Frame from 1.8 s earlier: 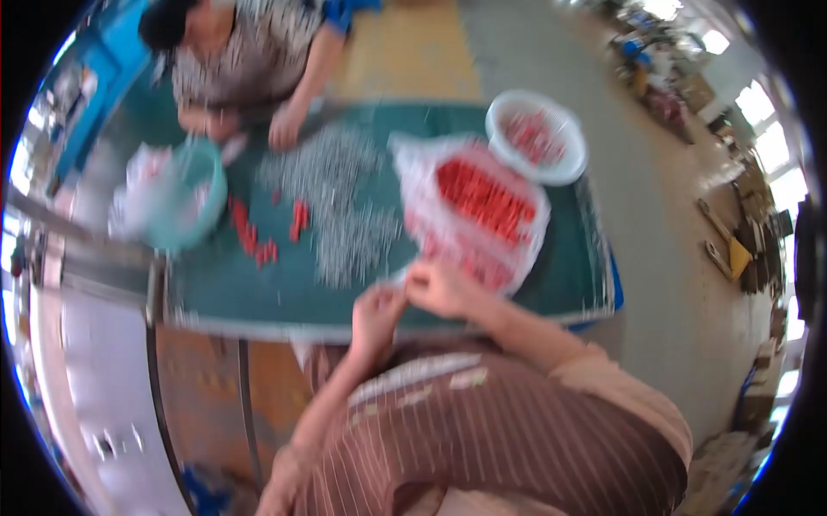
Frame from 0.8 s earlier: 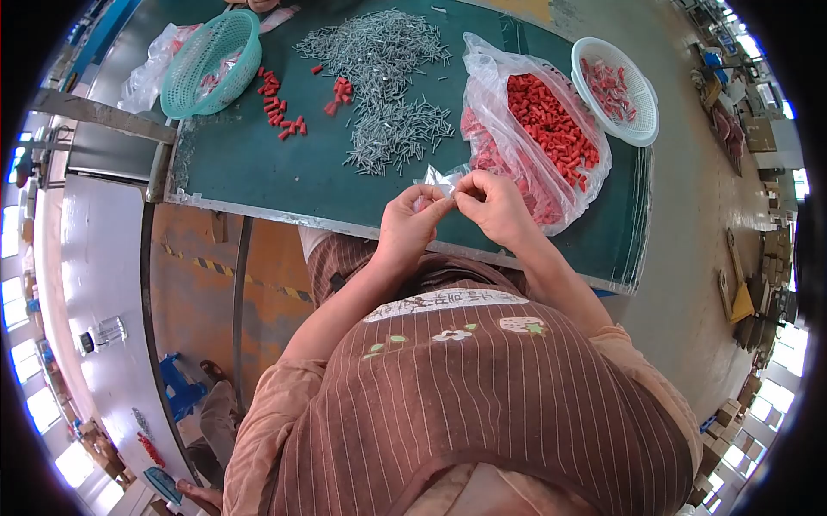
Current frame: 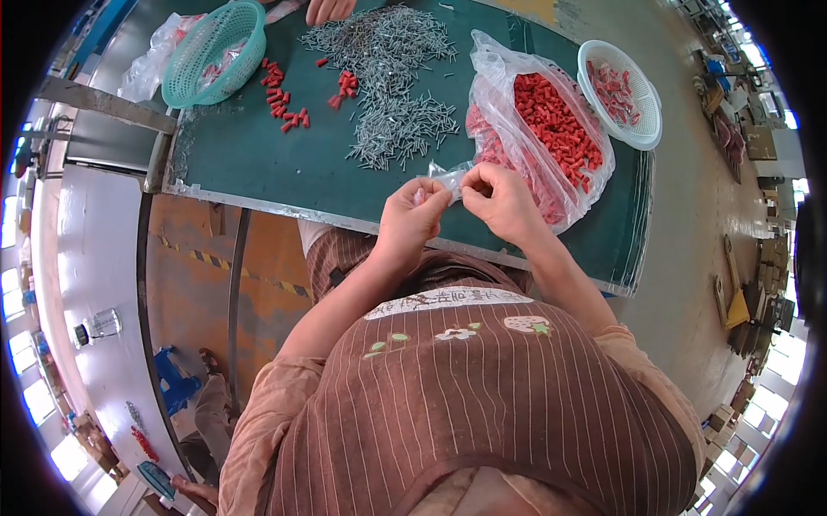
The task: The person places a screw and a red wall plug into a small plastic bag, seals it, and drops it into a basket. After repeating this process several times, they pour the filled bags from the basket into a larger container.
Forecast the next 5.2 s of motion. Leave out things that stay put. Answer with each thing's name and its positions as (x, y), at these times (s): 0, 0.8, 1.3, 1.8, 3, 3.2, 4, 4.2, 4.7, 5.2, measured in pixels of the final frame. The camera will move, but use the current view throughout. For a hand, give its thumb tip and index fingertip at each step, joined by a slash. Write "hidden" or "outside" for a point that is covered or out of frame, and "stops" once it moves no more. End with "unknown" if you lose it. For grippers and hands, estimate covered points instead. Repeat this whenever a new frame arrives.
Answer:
small clear zip bag: hidden hidden hidden hidden (393, 195) (393, 191) (396, 186) (399, 183) (398, 173) (391, 152)
small silver screw: hidden hidden hidden hidden hidden (393, 118) (413, 110) (420, 112) (422, 109) (407, 110)
left hand: (447, 194)/(443, 197) (439, 195)/(437, 191) (429, 188)/(426, 189) (428, 197)/(430, 192) (389, 194)/(383, 195) (382, 194)/(377, 194) (385, 187)/(380, 187) (385, 184)/(378, 187) (384, 174)/(378, 176) (377, 149)/(370, 153)
right hand: (464, 192)/(467, 190) (446, 193)/(450, 189) (440, 201)/(443, 198) (455, 197)/(456, 192) (398, 129)/(402, 107) (395, 122)/(395, 112) (419, 108)/(415, 103) (424, 111)/(422, 108) (427, 105)/(424, 103) (412, 114)/(407, 108)

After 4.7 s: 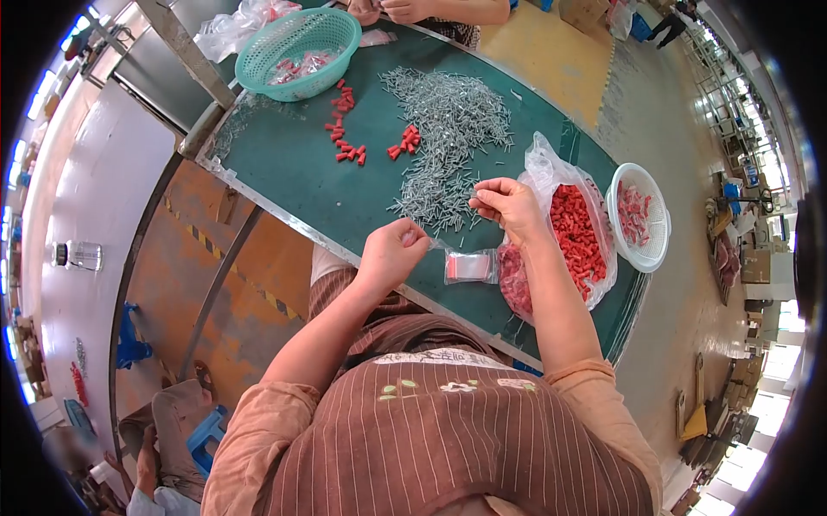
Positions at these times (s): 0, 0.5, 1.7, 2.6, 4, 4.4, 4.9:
small clear zip bag: (438, 244) (439, 224) (476, 221) (469, 242) (488, 240) (492, 248) (502, 262)
small silver screw: (474, 192) (466, 192) (490, 229) hidden hidden hidden hidden
left hand: (426, 241)/(419, 240) (428, 217)/(419, 217) (460, 221)/(454, 227) (461, 239)/(455, 238) (488, 239)/(482, 243) (489, 241)/(483, 249) (496, 259)/(493, 257)
right hand: (480, 191)/(478, 188) (470, 198)/(467, 190) (502, 227)/(495, 224) (579, 231)/(581, 225) (500, 252)/(503, 233) (504, 264)/(504, 254) (508, 276)/(511, 268)

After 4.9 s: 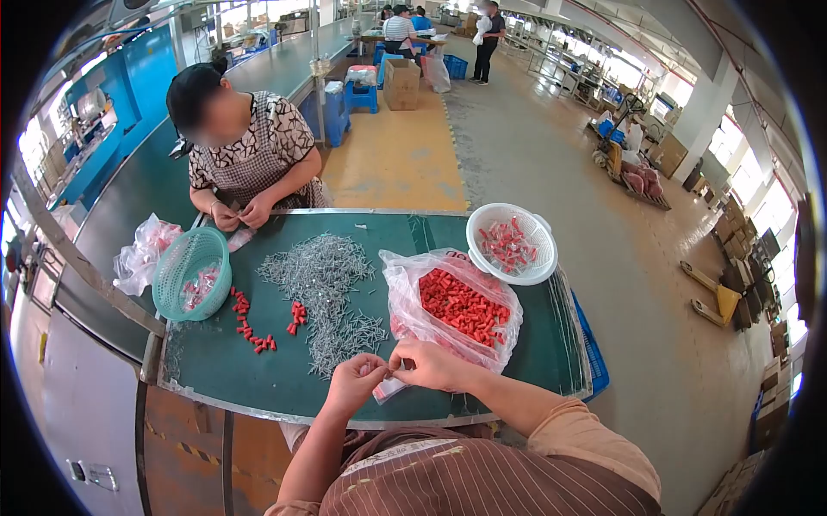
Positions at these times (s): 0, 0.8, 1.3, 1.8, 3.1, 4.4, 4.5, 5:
small clear zip bag: (389, 369) (398, 366) (398, 363) (398, 364) (397, 365) (393, 361) (393, 362) (461, 281)
red wall plug: hidden hidden hidden hidden hidden (394, 366) (395, 365) (458, 285)
right hand: (395, 377)/(397, 370) (401, 360)/(398, 350) (401, 358)/(398, 348) (400, 359)/(398, 350) (404, 359)/(400, 349) (401, 358)/(399, 355) (400, 360)/(399, 360) (477, 270)/(474, 273)

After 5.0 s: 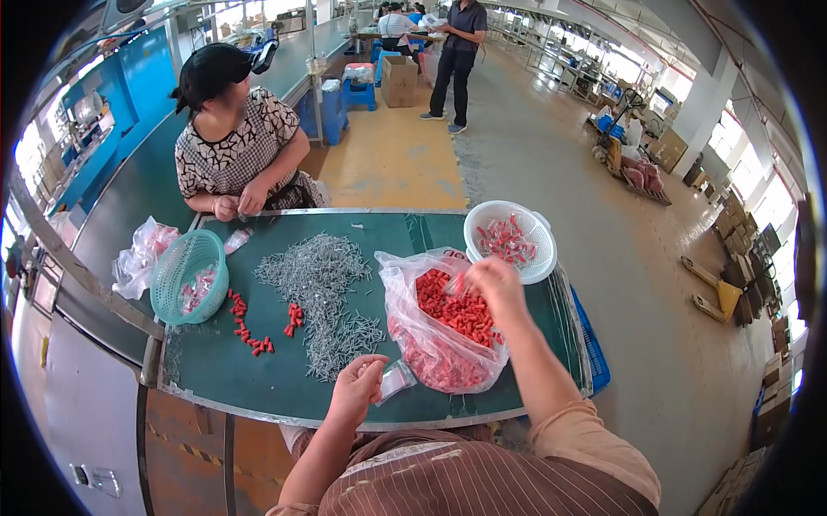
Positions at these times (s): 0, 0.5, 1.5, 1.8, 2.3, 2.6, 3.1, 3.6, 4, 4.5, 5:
left hand: (379, 364)/(385, 360) (372, 367)/(375, 350) (380, 366)/(383, 367) (382, 369)/(385, 370) (378, 374)/(382, 373) (368, 354)/(374, 354) (386, 361)/(383, 363) (390, 364)/(388, 365) (388, 366)/(388, 368) (388, 368)/(383, 367) (395, 377)/(390, 377)
right hand: (473, 271)/(470, 274) (393, 364)/(389, 353) (390, 370)/(392, 366) (389, 370)/(391, 367) (394, 356)/(392, 355) (389, 355)/(390, 359) (395, 355)/(396, 353) (392, 358)/(392, 358) (393, 357)/(394, 357) (392, 367)/(398, 358) (398, 374)/(398, 368)

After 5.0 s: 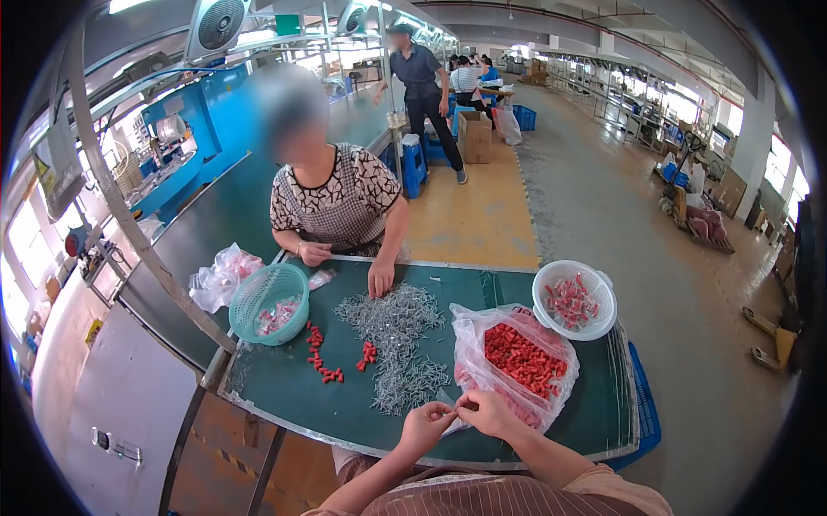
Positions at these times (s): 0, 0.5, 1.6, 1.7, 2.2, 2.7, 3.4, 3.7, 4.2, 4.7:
small clear zip bag: hidden hidden hidden hidden hidden (421, 417) (420, 411) (420, 411) (426, 402) (432, 404)
small silver screw: hidden hidden hidden hidden hidden hidden (427, 376) (427, 373) (423, 396) hidden
left hand: (454, 415)/(450, 415) (452, 415)/(450, 416) (447, 415)/(446, 416) (444, 420)/(444, 422) (428, 412)/(429, 415) (410, 417)/(409, 417) (410, 412)/(410, 413) (411, 410)/(409, 412) (424, 400)/(422, 401) (427, 402)/(425, 404)
right hand: (458, 412)/(458, 407) (458, 413)/(459, 413) (452, 417)/(453, 414) (449, 419)/(452, 416) (433, 423)/(437, 420) (428, 384)/(428, 382) (431, 369)/(429, 370) (432, 370)/(429, 371) (430, 397)/(425, 393) (439, 398)/(441, 400)

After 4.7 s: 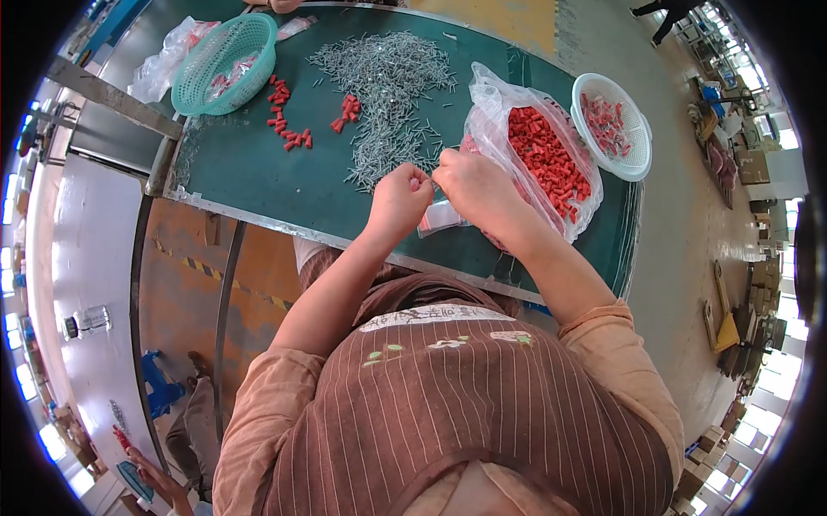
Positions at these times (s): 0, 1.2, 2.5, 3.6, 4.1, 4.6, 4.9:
small clear zip bag: (434, 188) (445, 194) (445, 198) (444, 194) (450, 195) (457, 203) (463, 194)
red wall plug: hidden hidden hidden (442, 191) (449, 191) (457, 205) hidden
left hand: (427, 183)/(423, 186) (444, 185)/(441, 189) (434, 188)/(431, 192) (436, 190)/(432, 192) (446, 189)/(440, 192) (452, 188)/(454, 191) (457, 195)/(456, 185)
right hand: (447, 182)/(449, 184) (455, 196)/(449, 187) (542, 144)/(536, 145) (475, 177)/(467, 167) (462, 195)/(452, 170) (468, 200)/(468, 193) (475, 190)/(476, 184)

